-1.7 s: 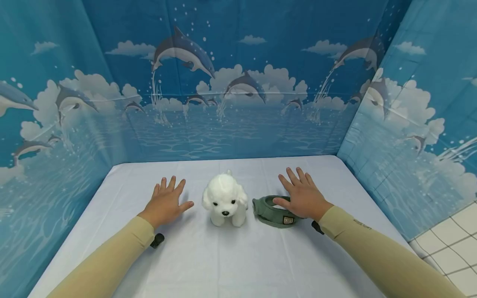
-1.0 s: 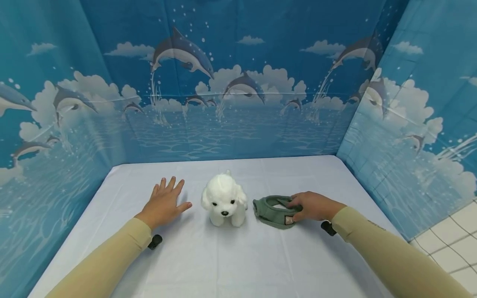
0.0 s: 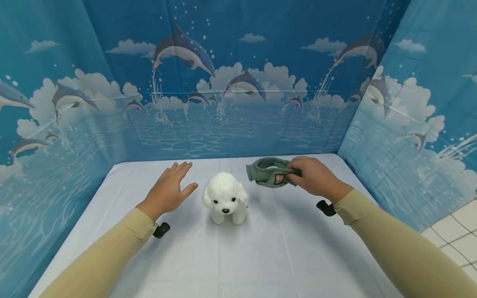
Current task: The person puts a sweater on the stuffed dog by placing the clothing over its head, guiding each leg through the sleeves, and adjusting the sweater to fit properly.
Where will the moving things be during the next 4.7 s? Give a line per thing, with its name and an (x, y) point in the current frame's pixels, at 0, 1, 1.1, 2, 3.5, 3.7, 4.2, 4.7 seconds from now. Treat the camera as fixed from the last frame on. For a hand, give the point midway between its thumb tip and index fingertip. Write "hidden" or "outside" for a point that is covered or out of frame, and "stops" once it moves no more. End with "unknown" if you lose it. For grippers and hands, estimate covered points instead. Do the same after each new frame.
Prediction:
small green sweater: (271, 172) (226, 170) (224, 174) (221, 197) (225, 210) stops
left hand: (202, 174) (217, 170) (214, 174) (217, 184) (225, 195) (225, 193) (226, 196) (223, 190)
right hand: (294, 178) (250, 170) (248, 173) (237, 185) (238, 193) (237, 190) (239, 194) (242, 190)

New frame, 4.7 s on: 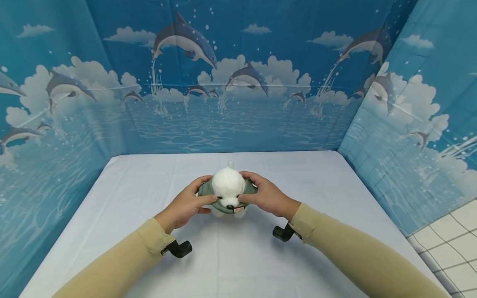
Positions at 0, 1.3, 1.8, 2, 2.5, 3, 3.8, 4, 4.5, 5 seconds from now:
small green sweater: (227, 209) (243, 201) (245, 201) (245, 201) (245, 203) (245, 203) (250, 198) (249, 199) (246, 198) (242, 197)
left hand: (224, 186) (219, 186) (219, 187) (219, 188) (216, 190) (216, 192) (248, 189) (250, 197) (239, 194) (229, 191)
right hand: (244, 186) (249, 182) (252, 183) (252, 184) (257, 192) (260, 196) (259, 190) (257, 192) (255, 192) (256, 188)

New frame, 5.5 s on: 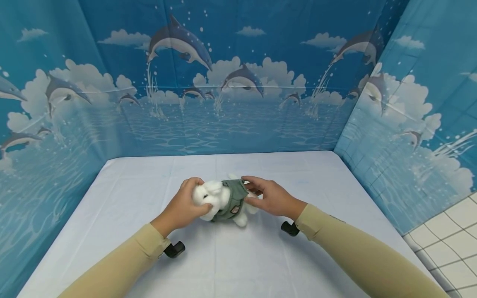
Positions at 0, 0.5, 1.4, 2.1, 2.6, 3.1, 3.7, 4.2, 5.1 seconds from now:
white stuffed dog: (224, 200) (223, 204) (222, 203) (231, 204) (230, 206) stops
small green sweater: (233, 200) (226, 202) (224, 202) (223, 195) (224, 192) (225, 193) stops
left hand: (215, 195) (212, 202) (211, 200) (235, 203) (232, 197) (234, 197) (239, 200) (241, 203) (237, 203)
right hand: (250, 189) (251, 201) (247, 206) (243, 205) (242, 204) (242, 203) (242, 200) (240, 193) (242, 190)

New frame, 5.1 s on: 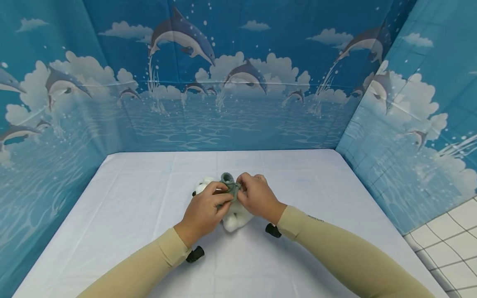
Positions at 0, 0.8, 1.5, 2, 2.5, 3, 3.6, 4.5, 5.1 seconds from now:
left hand: (240, 201) (238, 199) (238, 200) (237, 201) (237, 203) (237, 204) (238, 207) (222, 206) (228, 200)
right hand: (244, 188) (245, 191) (249, 198) (248, 201) (246, 198) (238, 185) (241, 192) (246, 175) (242, 180)

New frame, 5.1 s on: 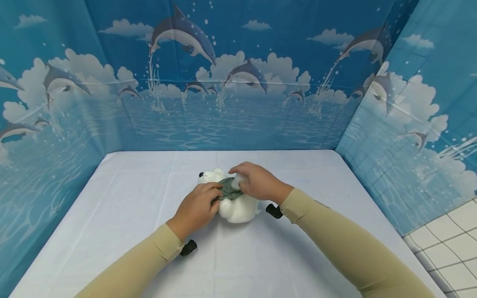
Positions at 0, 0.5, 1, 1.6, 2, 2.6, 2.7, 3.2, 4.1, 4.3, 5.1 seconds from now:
white stuffed dog: (232, 201) (231, 201) (235, 196) (237, 202) (233, 206) (233, 208) (234, 208) (232, 210) stops
small green sweater: (228, 190) (227, 189) (232, 184) (234, 184) (233, 190) (234, 192) (235, 191) (238, 211) (236, 210) (235, 210) (234, 206)
left hand: (228, 200) (228, 201) (228, 195) (232, 196) (241, 211) (238, 210) (239, 210) (239, 208) (236, 208) (236, 206) (238, 201)
right hand: (242, 180) (241, 185) (252, 182) (264, 210) (254, 210) (241, 189) (246, 189) (249, 195) (247, 196) (246, 203) (248, 201)

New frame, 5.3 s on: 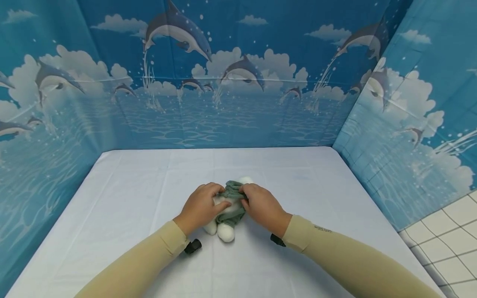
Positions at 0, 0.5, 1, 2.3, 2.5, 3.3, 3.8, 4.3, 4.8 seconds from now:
left hand: (235, 199) (232, 199) (231, 203) (231, 205) (229, 203) (233, 202) (223, 198) (233, 203) (223, 201)
right hand: (247, 199) (243, 207) (242, 212) (237, 197) (240, 196) (241, 192) (247, 189) (238, 193) (247, 191)

